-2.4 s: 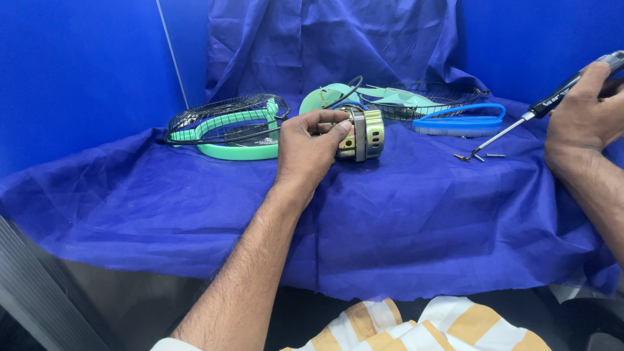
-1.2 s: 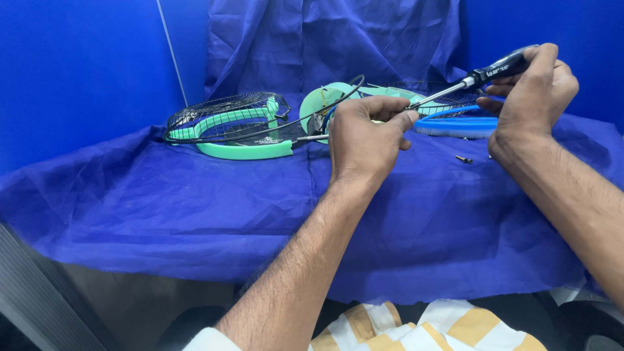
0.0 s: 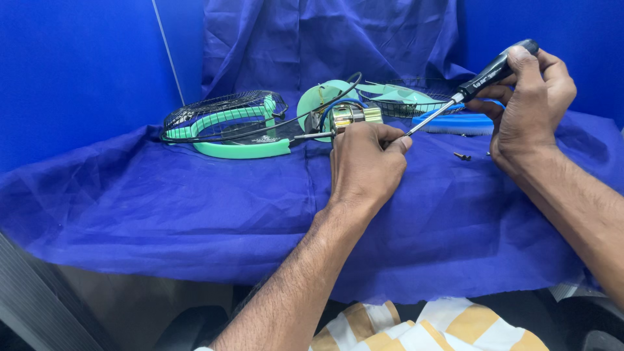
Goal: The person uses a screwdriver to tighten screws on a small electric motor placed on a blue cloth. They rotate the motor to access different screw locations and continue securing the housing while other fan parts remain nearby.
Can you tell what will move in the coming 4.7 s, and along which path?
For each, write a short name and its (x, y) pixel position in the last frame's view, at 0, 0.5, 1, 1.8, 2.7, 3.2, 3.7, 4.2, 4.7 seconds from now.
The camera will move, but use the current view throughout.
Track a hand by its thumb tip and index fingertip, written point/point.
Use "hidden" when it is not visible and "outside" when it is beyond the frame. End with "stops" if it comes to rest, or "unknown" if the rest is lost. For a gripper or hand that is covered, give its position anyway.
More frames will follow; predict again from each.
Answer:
black-handled screwdriver: (466, 92) (475, 91) (475, 96) (472, 101) (462, 93) (458, 95) (451, 96) (448, 97) (444, 100)
metal fan motor: (355, 121) (355, 121) (359, 132) (370, 133) stops
long silver screw: (403, 139) (405, 119) (411, 116) (412, 121) (397, 106) (393, 110) (386, 112) (382, 112) hidden
left hand: (406, 141)/(402, 139) (397, 140)/(375, 120) (363, 168)/(332, 100) (367, 135)/(347, 119) (359, 115)/(335, 109) (372, 130)/(352, 114) (374, 131)/(355, 114) (370, 130)/(354, 114) (366, 129)/(354, 115)
right hand: (519, 48)/(517, 49) (530, 60)/(519, 73) (525, 72)/(514, 87) (521, 75)/(509, 90) (515, 74)/(507, 81) (511, 73)/(505, 78) (507, 74)/(500, 79) (507, 77)/(496, 83) (501, 82)/(494, 86)

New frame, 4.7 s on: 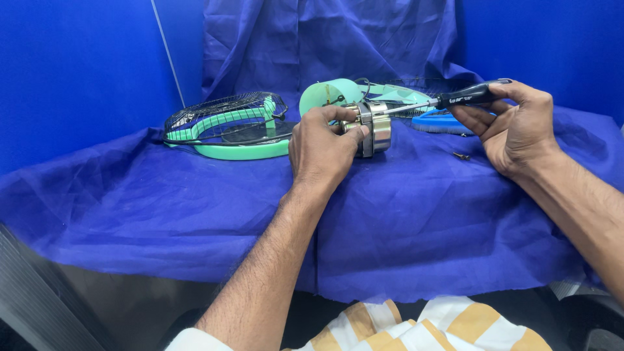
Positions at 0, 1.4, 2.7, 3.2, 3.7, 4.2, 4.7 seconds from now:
black-handled screwdriver: (441, 100) (434, 87) (430, 98) (433, 95) (425, 98) stops
blue cleaning brush: (449, 122) (449, 122) (475, 116) (471, 102) (465, 100) (405, 115) (412, 114)
left hand: (363, 130)/(351, 115) (364, 89)/(360, 87) (439, 115)/(445, 113) (437, 113)/(445, 107) (431, 128)/(432, 110) (446, 128)/(445, 122) (453, 126)/(452, 124)
right hand: (498, 82)/(491, 86) (492, 63)/(487, 64) (490, 75)/(482, 73) (495, 68)/(485, 67) (488, 68)/(478, 66) (487, 62)/(476, 63) (489, 62)/(477, 62)

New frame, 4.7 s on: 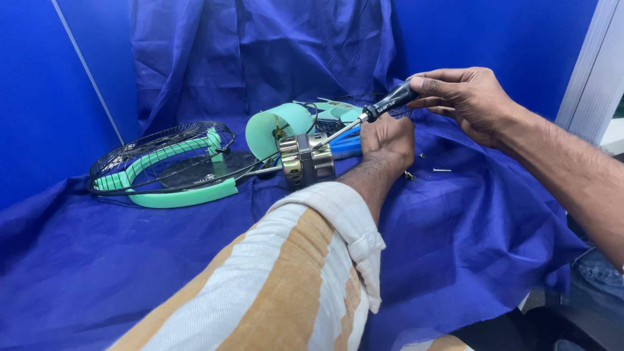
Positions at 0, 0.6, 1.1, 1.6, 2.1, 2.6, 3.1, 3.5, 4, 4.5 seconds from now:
black-handled screwdriver: (370, 114) (368, 117) (375, 118) (376, 120) (375, 127) (375, 128) (380, 126) stops
left hand: (399, 141)/(398, 139) (398, 140)/(392, 143) (417, 156)/(408, 154) (285, 149)/(284, 139) (295, 155)/(288, 147) (300, 157)/(298, 152) (300, 159)/(298, 154) (299, 157)/(295, 150) (286, 154)/(273, 132) (283, 148)/(279, 137)
right hand: (420, 83)/(411, 83) (420, 88)/(411, 88) (425, 93)/(416, 93) (427, 99)/(419, 92) (423, 110)/(414, 103) (424, 109)/(415, 107) (432, 103)/(423, 104) stops

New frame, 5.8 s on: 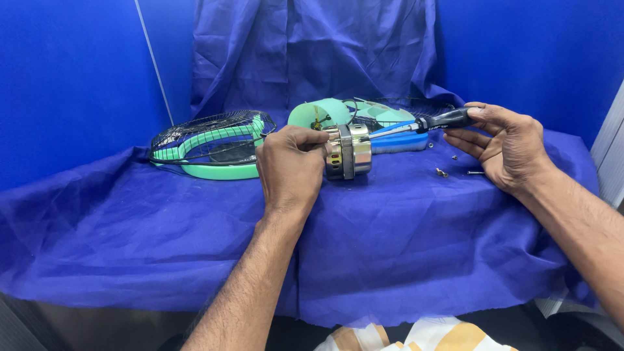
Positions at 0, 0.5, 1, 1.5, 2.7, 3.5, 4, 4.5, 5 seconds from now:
left hand: (324, 144)/(327, 135) (328, 143)/(324, 137) (335, 144)/(329, 139) (337, 142)/(333, 133) stops
right hand: (480, 110)/(468, 107) (478, 111)/(469, 106) (477, 110)/(466, 107) (477, 110)/(465, 108) (479, 118)/(466, 116) (488, 91)/(472, 120) (480, 93)/(483, 123) (470, 122)/(451, 109) (476, 112)/(461, 103)

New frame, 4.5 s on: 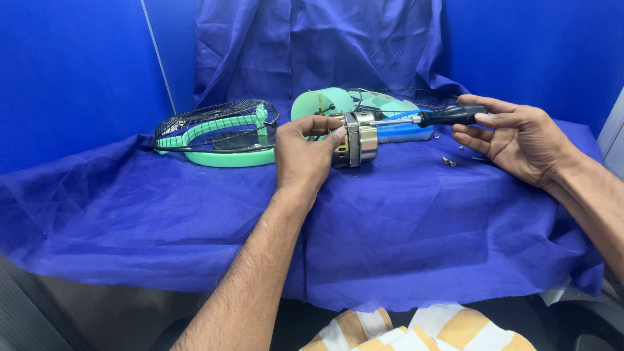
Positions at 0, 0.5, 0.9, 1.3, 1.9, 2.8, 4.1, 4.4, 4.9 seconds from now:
right hand: (479, 113)/(459, 100) (485, 103)/(469, 94) (484, 111)/(466, 93) (484, 111)/(463, 100) (485, 108)/(468, 92) (489, 106)/(466, 99) (490, 100)/(470, 98) (487, 93)/(469, 102) (486, 111)/(467, 96)

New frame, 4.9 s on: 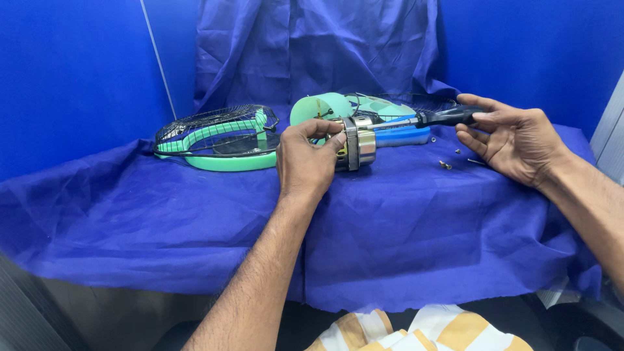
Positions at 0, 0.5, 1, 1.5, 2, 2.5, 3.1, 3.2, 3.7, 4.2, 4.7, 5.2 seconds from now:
right hand: (481, 116)/(463, 100) (476, 102)/(463, 102) (477, 103)/(458, 102) (476, 109)/(460, 101) (485, 107)/(474, 113) (474, 103)/(461, 115) (480, 93)/(466, 114) (476, 100)/(461, 113) (479, 111)/(459, 113) (482, 97)/(460, 108) (474, 102)/(461, 116) (482, 92)/(470, 113)

